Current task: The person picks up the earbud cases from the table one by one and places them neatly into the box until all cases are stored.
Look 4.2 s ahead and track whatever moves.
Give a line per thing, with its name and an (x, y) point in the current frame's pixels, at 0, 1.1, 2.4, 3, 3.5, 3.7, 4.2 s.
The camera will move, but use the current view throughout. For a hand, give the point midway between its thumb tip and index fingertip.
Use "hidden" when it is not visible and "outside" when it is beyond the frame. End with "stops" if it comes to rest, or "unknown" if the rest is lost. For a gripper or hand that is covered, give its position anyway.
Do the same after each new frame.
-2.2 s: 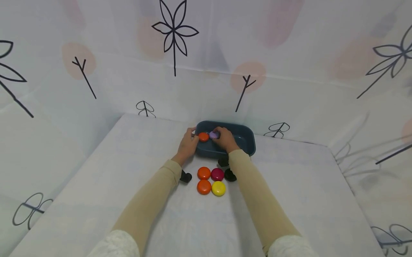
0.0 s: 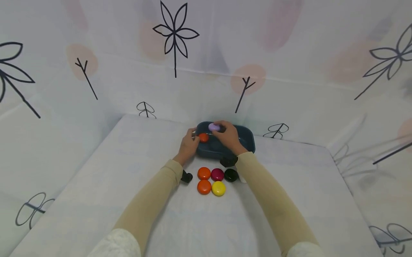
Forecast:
lavender round earbud case: (214, 127) (218, 131) (226, 153) (231, 168) (234, 181) (234, 183) (234, 187)
right hand: (219, 128) (224, 132) (232, 154) (237, 170) (240, 183) (240, 187) (239, 190)

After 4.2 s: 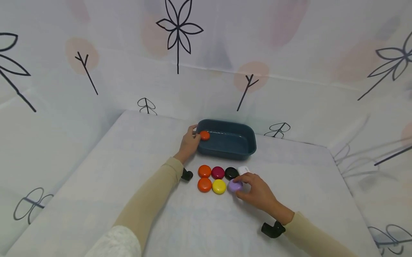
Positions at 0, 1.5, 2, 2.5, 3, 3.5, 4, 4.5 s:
right hand: (240, 189) (238, 191) (237, 188) (238, 174) (238, 165) (236, 158) (232, 150) (229, 143)

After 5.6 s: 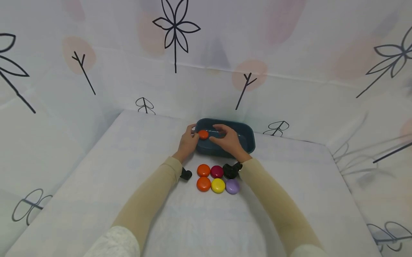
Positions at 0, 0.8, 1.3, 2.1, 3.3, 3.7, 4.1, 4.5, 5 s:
right hand: (218, 133) (212, 129) (210, 130) (209, 133) (208, 135) (208, 134) (210, 132) stops

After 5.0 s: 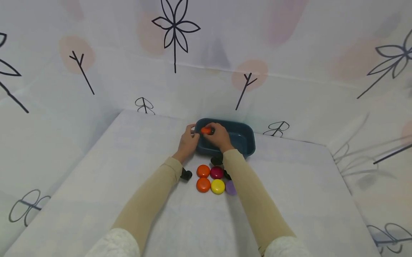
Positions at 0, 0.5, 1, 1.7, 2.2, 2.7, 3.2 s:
orange round earbud case: (206, 131) (209, 126) (212, 120) (220, 127) (226, 139) (238, 157) (246, 176)
right hand: (211, 131) (213, 127) (217, 121) (226, 128) (233, 142) (245, 161) (253, 179)

